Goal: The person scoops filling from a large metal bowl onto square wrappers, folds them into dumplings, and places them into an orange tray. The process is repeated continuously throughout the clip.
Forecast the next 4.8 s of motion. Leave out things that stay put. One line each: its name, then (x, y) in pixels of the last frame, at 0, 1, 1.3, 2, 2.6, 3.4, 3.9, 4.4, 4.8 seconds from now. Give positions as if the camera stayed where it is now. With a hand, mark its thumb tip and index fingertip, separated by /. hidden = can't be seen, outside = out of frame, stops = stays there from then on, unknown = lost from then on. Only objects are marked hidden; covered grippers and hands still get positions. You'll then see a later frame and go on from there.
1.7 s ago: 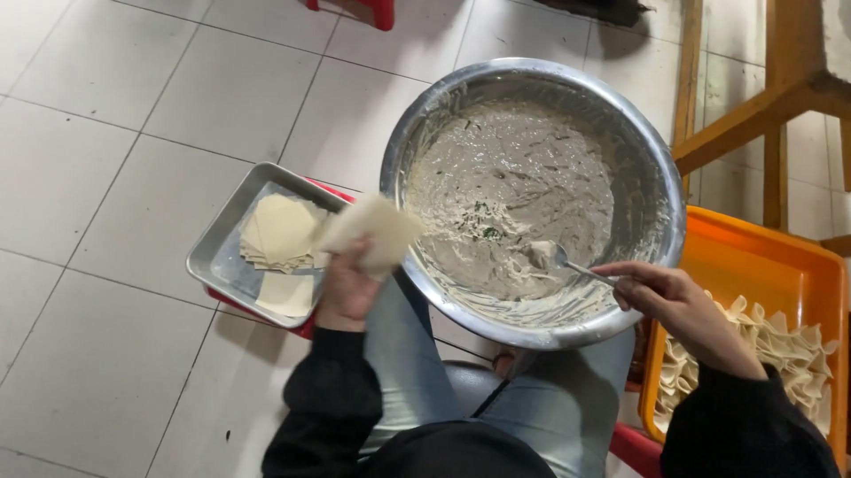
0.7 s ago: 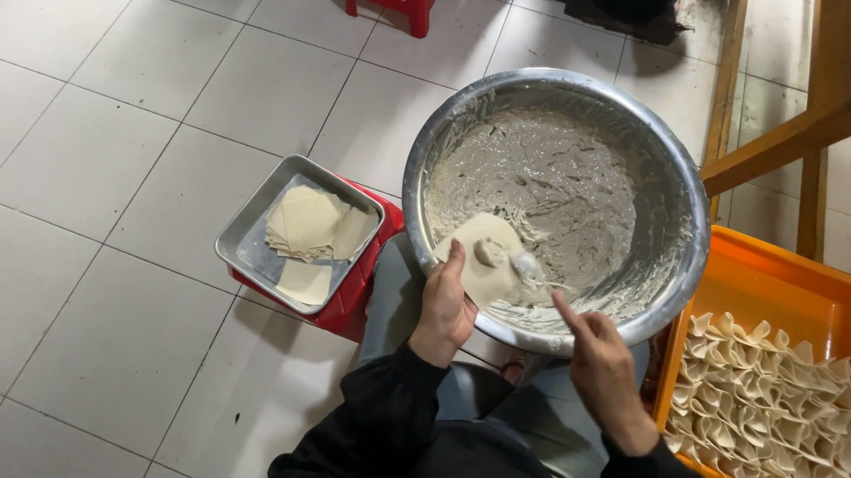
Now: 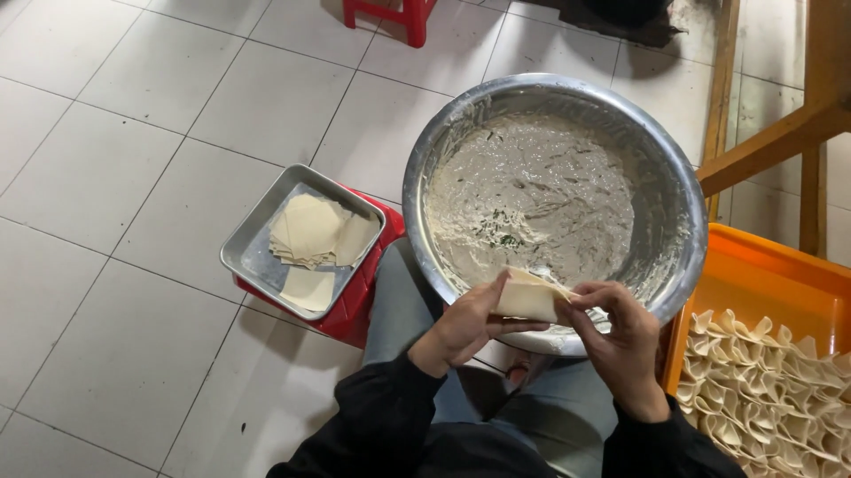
metal spoon: (551, 278) (551, 278) (551, 278) (551, 278) (566, 283) (593, 283) (572, 269) (587, 279) (564, 270)
square dumpling wrapper: (532, 297) (609, 337) (636, 355) (720, 297) (704, 294) stops
square dumpling wrapper: (308, 226) (308, 226) (308, 226) (308, 226) (308, 226) (317, 219) (324, 222) (364, 227) (435, 243)
left hand: (506, 269)/(542, 288) (589, 335)/(589, 333) (601, 348)/(603, 332) (552, 307)/(551, 297) (359, 226)/(351, 221) (326, 235)/(291, 220) (319, 228)/(300, 222) (349, 223)/(351, 207) (429, 240)/(428, 226)
right hand: (561, 310)/(576, 304) (600, 348)/(614, 345) (627, 368)/(623, 354) (707, 304)/(706, 298) (584, 314)/(578, 284) (611, 291)/(599, 294) (614, 291)/(585, 276) (605, 292)/(595, 285) (599, 285)/(572, 276)

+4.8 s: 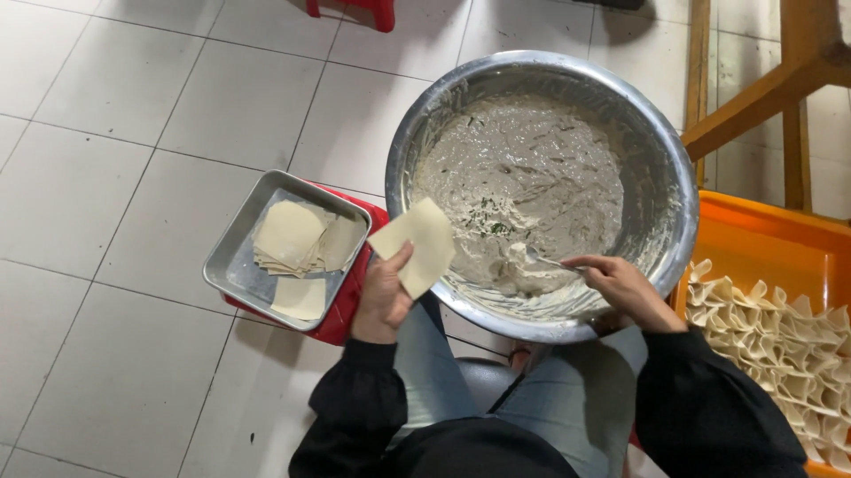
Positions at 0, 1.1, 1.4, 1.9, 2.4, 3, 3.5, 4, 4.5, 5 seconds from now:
metal spoon: (551, 263) (545, 271) (525, 292) (537, 268) hidden hidden (579, 286) stops
square dumpling wrapper: (415, 247) (465, 249) (460, 243) (464, 250) (504, 288) (544, 292) (589, 321) (632, 346) (759, 261) (705, 260)
left hand: (408, 244)/(407, 228) (437, 233)/(458, 225) (432, 227)/(456, 223) (435, 228)/(458, 220) (493, 265)/(524, 258) (527, 278)/(528, 266) (561, 301)/(546, 279) (566, 335)/(583, 324) (495, 283)/(498, 270) (383, 237)/(380, 228)
right hand: (588, 275)/(560, 267) (588, 319)/(571, 286) (584, 329)/(552, 302) (578, 293)/(552, 268) (547, 293)/(557, 284) (605, 301)/(603, 286) (574, 336)/(589, 323) (604, 353)/(585, 347) (744, 272)/(740, 259) (722, 266)/(702, 245)

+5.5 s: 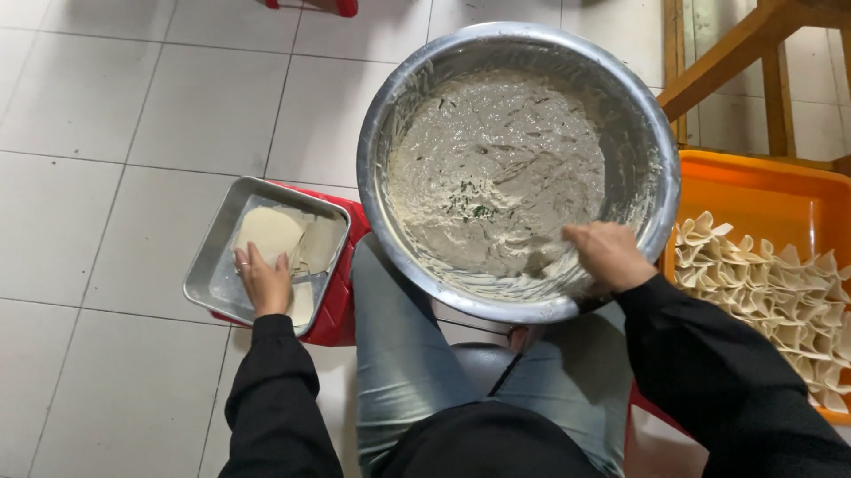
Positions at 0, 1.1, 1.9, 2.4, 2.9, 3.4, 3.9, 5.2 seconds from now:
metal spoon: (561, 252) (543, 232) (501, 253) (523, 246) (532, 248) stops
square dumpling wrapper: (269, 235) (257, 236) (471, 250) (440, 237) (492, 270) (512, 270) (552, 298) (733, 226)
left hand: (286, 256)/(251, 243) (221, 235)/(213, 235) (445, 230)/(473, 224) (410, 223)/(433, 211) (461, 243)/(494, 248) (499, 262)/(507, 258) (539, 296)/(535, 275) (504, 272)/(504, 262)
right hand: (583, 246)/(569, 241) (583, 244)/(562, 232) (549, 295)/(532, 268) (545, 268)/(529, 252) (523, 265)/(533, 263) (545, 310)/(549, 265) (553, 310)/(565, 297) (739, 240)/(717, 228)

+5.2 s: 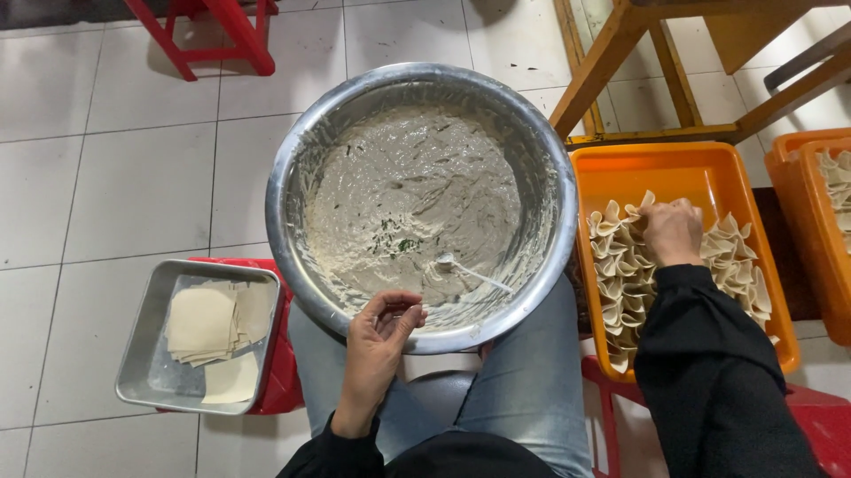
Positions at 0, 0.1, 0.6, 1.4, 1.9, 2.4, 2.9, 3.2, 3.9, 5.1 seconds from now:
metal spoon: (476, 275) (476, 275) (476, 275) (493, 247) (454, 261) (472, 261) (443, 247) (428, 263) (441, 260) (443, 263)
square dumpling wrapper: (201, 320) (201, 320) (201, 320) (213, 307) (185, 306) (280, 286) (321, 278) (380, 274) (349, 269) (440, 307)
left hand: (421, 311)/(421, 300) (418, 310)/(416, 301) (264, 301)/(263, 295) (224, 318)/(181, 323) (169, 305)/(150, 311) (256, 288)/(256, 270) (295, 283)/(306, 268) (352, 264)/(380, 254) (315, 269)/(337, 247) (434, 306)/(437, 293)
right hand: (658, 220)/(637, 212) (656, 222)/(634, 217) (559, 210)/(555, 198) (515, 248)/(520, 258) (470, 262)/(464, 266) (486, 261)/(479, 260) (477, 256)/(455, 250) (466, 281)/(434, 267) (477, 282)/(447, 263) (456, 316)/(456, 305)

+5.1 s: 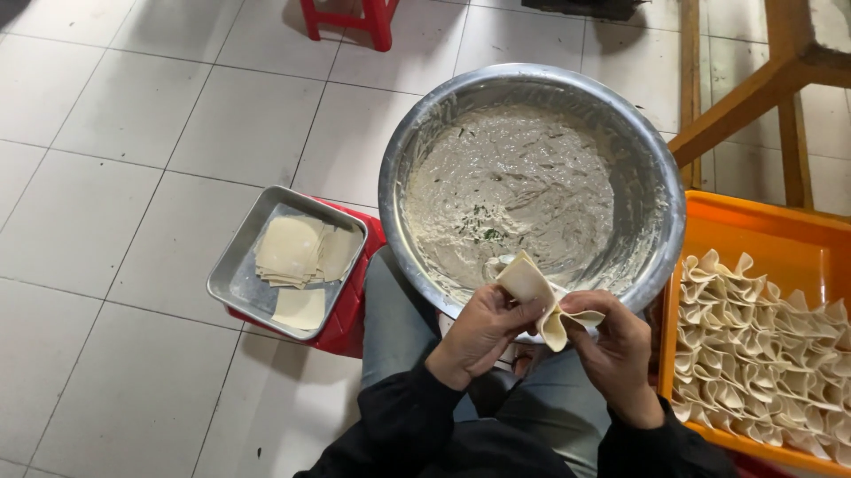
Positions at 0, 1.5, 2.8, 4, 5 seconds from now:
metal spoon: (512, 262) (512, 262) (537, 270) (540, 254) (526, 266)
square dumpling wrapper: (548, 305) (767, 268) hidden hidden hidden
square dumpling wrapper: (289, 247) (289, 247) (292, 237) (294, 227) (484, 246)
left hand: (541, 304)/(540, 293) (508, 283)/(509, 273) (323, 244)/(306, 234) (267, 231)/(265, 223) (458, 236)/(484, 230)
right hand: (562, 319)/(567, 308) (794, 291)/(759, 270) (562, 283)/(550, 273) (574, 263)/(552, 261) (568, 306)/(545, 283)

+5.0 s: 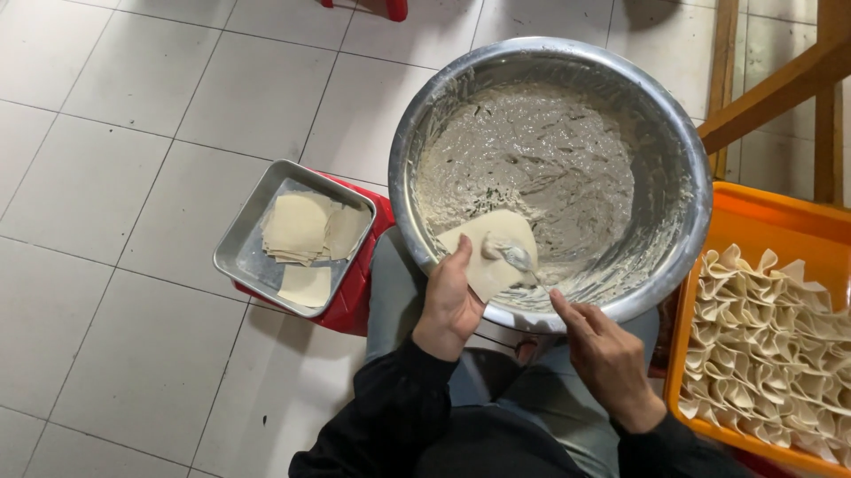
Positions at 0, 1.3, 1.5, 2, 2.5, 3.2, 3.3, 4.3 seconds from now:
metal spoon: (536, 276) (524, 265) (536, 259) hidden hidden (564, 269) stops
square dumpling wrapper: (492, 252) (489, 253) (452, 243) (496, 281) (544, 285) (621, 324) (634, 328) (828, 279)
left hand: (465, 238)/(493, 232) (460, 238)/(487, 231) (431, 234)/(450, 224) (482, 262)/(495, 253) (537, 279)/(534, 268) (582, 318)/(572, 309) (588, 326)/(591, 315) (526, 282)/(524, 273)
right hand: (578, 318)/(556, 295) (580, 308)/(552, 284) (584, 305)/(560, 271) (541, 278)/(541, 276) (591, 301)/(591, 291) (591, 329)/(608, 316) (602, 327)/(615, 319) (811, 313)/(793, 280)

